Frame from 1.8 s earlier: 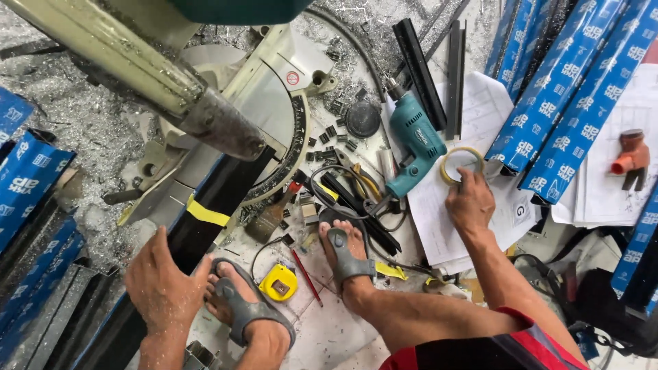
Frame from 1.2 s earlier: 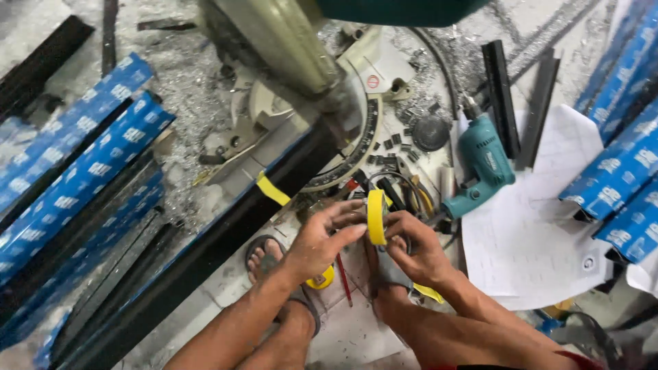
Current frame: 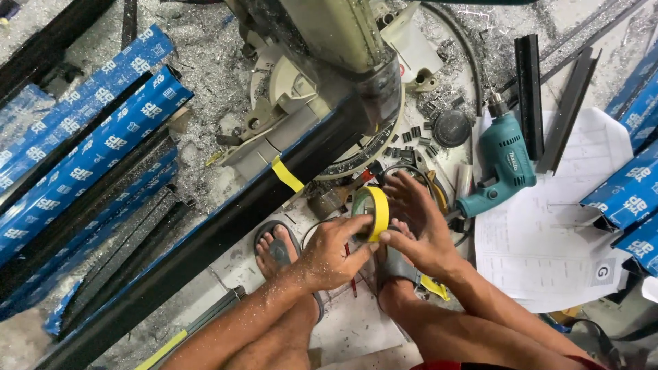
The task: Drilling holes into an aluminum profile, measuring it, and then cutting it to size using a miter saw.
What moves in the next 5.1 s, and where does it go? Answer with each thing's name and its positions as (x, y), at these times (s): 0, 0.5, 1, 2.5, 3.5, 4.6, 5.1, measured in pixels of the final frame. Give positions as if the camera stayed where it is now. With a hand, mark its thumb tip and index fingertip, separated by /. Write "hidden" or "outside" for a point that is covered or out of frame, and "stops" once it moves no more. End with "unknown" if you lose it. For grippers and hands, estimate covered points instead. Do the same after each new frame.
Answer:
yellow masking tape roll: (371, 214) (355, 218) (347, 225) (323, 227) (258, 222) (204, 195) (204, 196)
long black aluminum profile: (200, 247) (200, 247) (200, 247) (200, 247) (200, 247) (184, 261) (183, 261)
strip of yellow tape: hidden hidden hidden hidden (350, 186) (318, 172) (321, 170)
left hand: (374, 245)/(377, 221) (372, 250)/(373, 225) (363, 251)/(366, 228) (346, 248)/(351, 222) (264, 209)/(275, 213) (268, 210)/(229, 182) (267, 211)/(229, 183)
right hand: (378, 236)/(399, 170) (381, 230)/(379, 190) (374, 234)/(379, 190) (347, 229)/(342, 215) (380, 173)/(378, 172) (334, 162)/(335, 159) (337, 161)/(353, 151)

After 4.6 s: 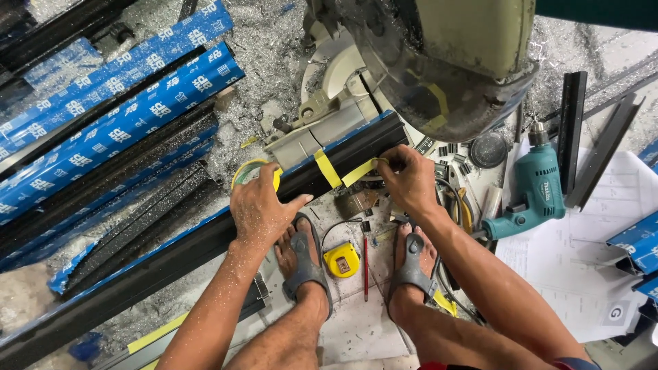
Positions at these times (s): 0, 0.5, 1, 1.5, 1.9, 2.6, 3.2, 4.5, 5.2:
yellow masking tape roll: (256, 176) (256, 176) (255, 176) (254, 176) (254, 176) (253, 176) (253, 176) (306, 210) (241, 190)
long black aluminum profile: (211, 238) (209, 239) (208, 240) (204, 242) (200, 246) (196, 248) (192, 251) (189, 258) (189, 258)
strip of yellow tape: hidden hidden hidden hidden hidden hidden hidden (340, 202) (375, 142)
left hand: (306, 201)/(274, 167) (304, 202)/(274, 168) (306, 200)/(274, 167) (305, 198)/(274, 168) (306, 199)/(274, 169) (306, 199)/(273, 168) (308, 200)/(274, 168) (331, 221)/(325, 190) (253, 180)/(252, 181)
right hand: (377, 164)/(379, 161) (380, 164)/(398, 156) (361, 173)/(388, 160) (351, 179)/(377, 166) (376, 161)/(404, 160) (338, 184)/(339, 192) (355, 172)/(353, 188) (361, 190)/(362, 194) (398, 137)/(404, 131)

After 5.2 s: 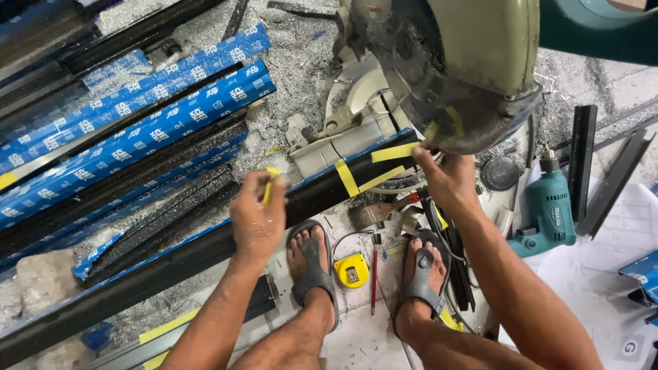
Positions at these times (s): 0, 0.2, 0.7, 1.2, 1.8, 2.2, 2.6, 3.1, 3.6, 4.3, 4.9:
yellow masking tape roll: (269, 187) (298, 169) (317, 158) (318, 157) (309, 163) (302, 168) (301, 169) (302, 168) (316, 170) (544, 234) (566, 289)
long black aluminum profile: (218, 245) (218, 245) (226, 241) (223, 240) (217, 246) (214, 250) (206, 252) (210, 247) (233, 239) (233, 239) (208, 237)
strip of yellow tape: (395, 152) (375, 154) (373, 155) (374, 154) (370, 157) (368, 160) (366, 162) (364, 163) (376, 142) stops
left hand: (281, 178)/(280, 180) (333, 172)/(311, 162) (356, 164)/(339, 149) (357, 161)/(339, 149) (356, 182)/(338, 157) (343, 193)/(326, 165) (344, 195)/(326, 165) (344, 191)/(327, 165) (341, 184)/(337, 174) (349, 226)/(332, 179) (311, 205)/(285, 161)
right hand: (416, 150)/(422, 145) (392, 149)/(397, 148) (386, 153)/(391, 152) (389, 150)/(400, 146) (365, 161)/(387, 133) (366, 164)/(384, 141) (376, 153)/(402, 130) (376, 171)/(371, 147) (379, 234)/(387, 189) (511, 244)/(559, 215) outside

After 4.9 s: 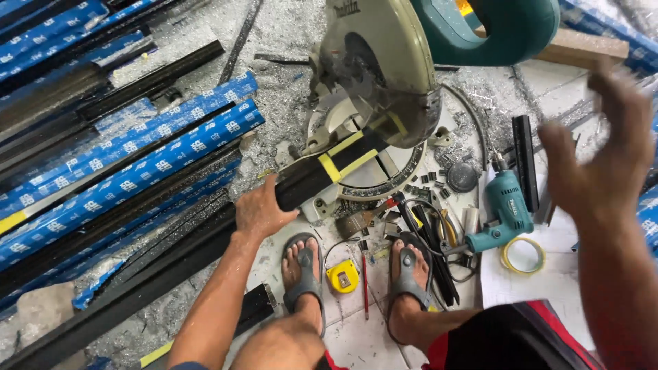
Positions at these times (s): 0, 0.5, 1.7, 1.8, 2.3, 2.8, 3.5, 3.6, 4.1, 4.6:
long black aluminum profile: (211, 244) (202, 242) (187, 246) stops
Makita miter saw with teal handle: (382, 74) (383, 77) (390, 87) stops
right hand: (547, 122)/(597, 67) outside/(474, 6) (490, 31)/(469, 97) (489, 32)/(468, 95) (490, 38)/(469, 101) (488, 41)/(467, 105) (488, 44)/(468, 105) stops

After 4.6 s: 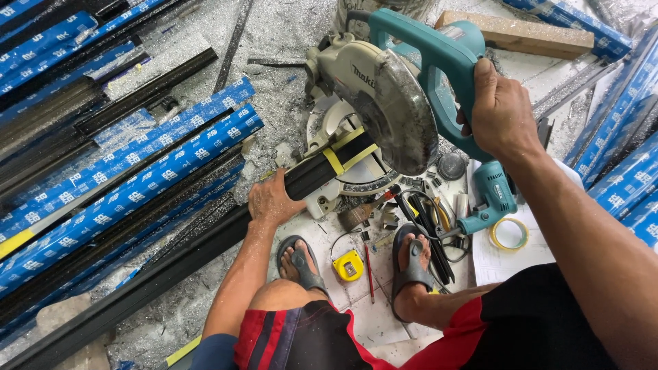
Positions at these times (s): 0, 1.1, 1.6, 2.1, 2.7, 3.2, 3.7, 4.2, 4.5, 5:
right hand: (480, 64)/(462, 109) (480, 68)/(465, 111) (482, 68)/(464, 113) (482, 69)/(465, 110) (482, 69)/(463, 114) (482, 71)/(462, 110) (481, 75)/(462, 118) (487, 77)/(461, 123) (486, 80)/(460, 126) (486, 82)/(458, 128)

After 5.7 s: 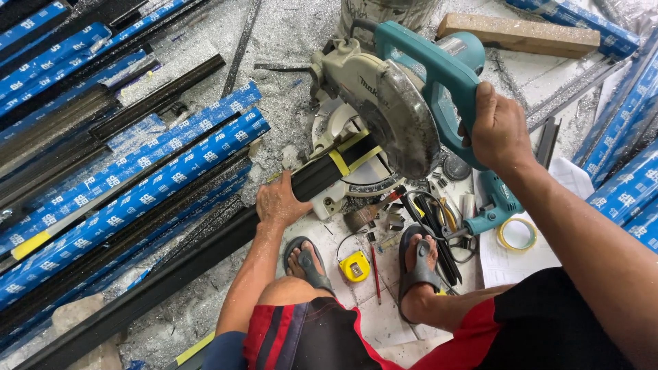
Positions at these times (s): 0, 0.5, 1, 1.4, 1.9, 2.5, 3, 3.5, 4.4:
Makita miter saw with teal handle: (395, 108) (392, 93) (393, 96) (393, 97) (393, 100) (394, 102) (394, 104) stops
left hand: (315, 200)/(290, 175) (313, 202)/(286, 170) (302, 207)/(285, 177) stops
right hand: (485, 81)/(464, 129) (479, 41)/(466, 97) (478, 50)/(465, 106) (480, 57)/(460, 87) (480, 63)/(463, 109) (480, 70)/(464, 118) (480, 74)/(462, 124) (485, 78)/(462, 123) (488, 82)/(462, 127)

